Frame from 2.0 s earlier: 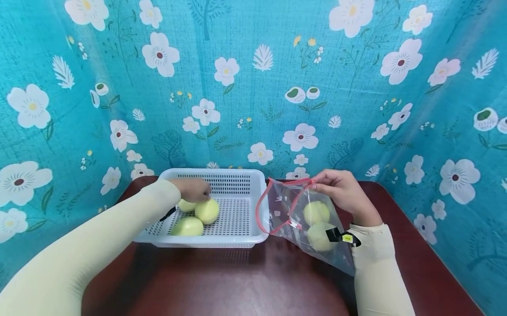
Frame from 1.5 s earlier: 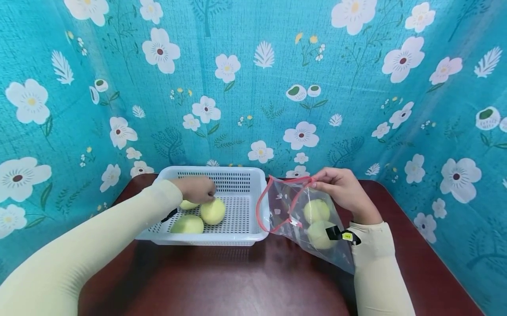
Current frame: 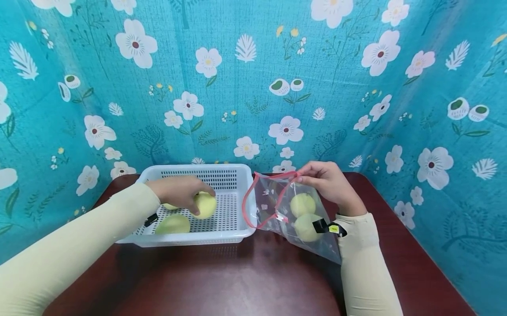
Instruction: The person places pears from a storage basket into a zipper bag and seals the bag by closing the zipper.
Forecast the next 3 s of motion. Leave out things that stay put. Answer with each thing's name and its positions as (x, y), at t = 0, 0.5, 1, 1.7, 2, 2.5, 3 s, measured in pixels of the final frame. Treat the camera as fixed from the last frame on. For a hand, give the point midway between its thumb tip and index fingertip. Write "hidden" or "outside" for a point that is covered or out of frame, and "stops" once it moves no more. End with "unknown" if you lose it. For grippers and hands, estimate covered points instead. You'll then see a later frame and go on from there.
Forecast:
yellow-green pear: (204, 205) (212, 199) (231, 202) (243, 203) (252, 206) (261, 211) (273, 215)
left hand: (211, 208) (220, 200) (238, 204) (250, 205) (258, 210) (270, 213) (277, 220)

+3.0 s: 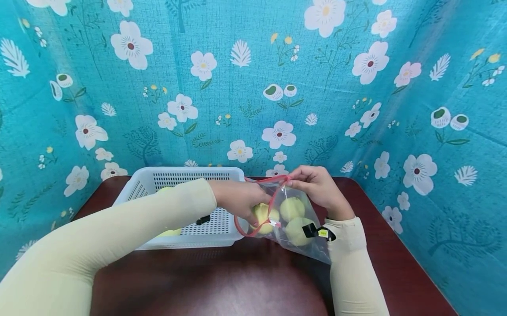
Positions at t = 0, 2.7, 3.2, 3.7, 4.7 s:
yellow-green pear: (265, 218) hidden hidden (288, 220) (289, 221)

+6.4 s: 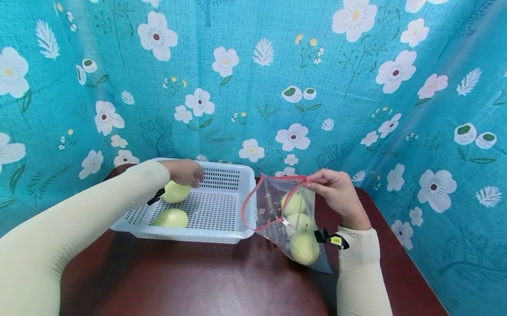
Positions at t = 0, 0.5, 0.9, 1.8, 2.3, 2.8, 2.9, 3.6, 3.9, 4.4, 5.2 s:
yellow-green pear: (175, 191) (175, 191) (175, 191) (174, 194) (172, 196) (170, 196) (171, 195) (180, 195) (184, 188) (197, 183) (207, 182)
left hand: (205, 186) (202, 185) (202, 185) (193, 187) (189, 192) (191, 188) (190, 188) (185, 182) (188, 175) (197, 170) (204, 165)

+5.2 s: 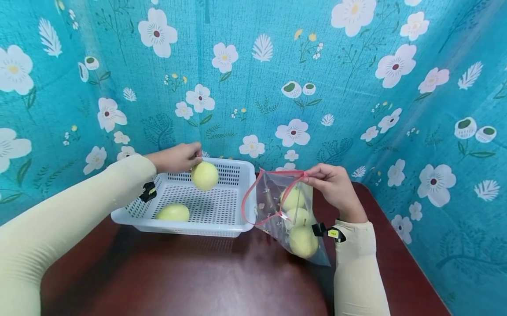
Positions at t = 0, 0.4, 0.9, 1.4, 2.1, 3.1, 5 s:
yellow-green pear: (204, 176) (213, 172) (228, 170) (244, 173) (262, 187) (270, 196) (293, 193)
left hand: (204, 161) (214, 157) (230, 152) (245, 154) (265, 168) (278, 180) (292, 185)
right hand: (308, 178) (307, 178) (305, 176) (304, 174) (303, 174) (301, 175) (290, 177)

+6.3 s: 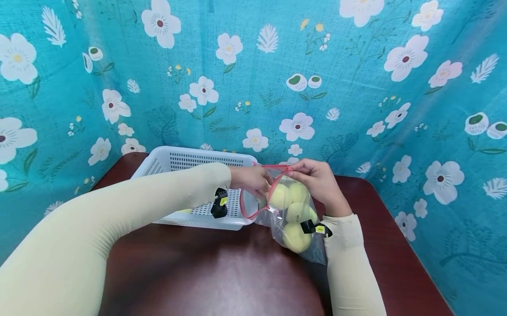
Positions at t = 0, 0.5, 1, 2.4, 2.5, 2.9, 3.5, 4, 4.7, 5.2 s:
yellow-green pear: (185, 212) (185, 212) (185, 212) (185, 212) (185, 212) (176, 206) (186, 205) stops
left hand: (277, 191) (268, 186) (243, 185) (181, 196) (177, 198) (174, 197) (194, 195) (202, 198) (202, 206) (202, 202)

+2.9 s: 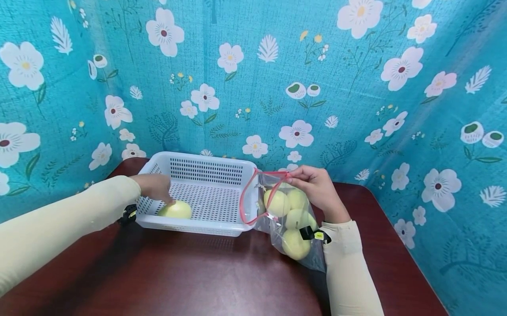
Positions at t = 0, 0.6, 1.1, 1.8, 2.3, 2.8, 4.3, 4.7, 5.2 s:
yellow-green pear: (177, 211) (187, 210) (190, 210) (190, 209) (189, 208) (199, 204) (267, 203) (271, 202) (276, 202)
left hand: (174, 202) (194, 200) (202, 203) (201, 211) (202, 207) (209, 202) (264, 200) (273, 200) (280, 204)

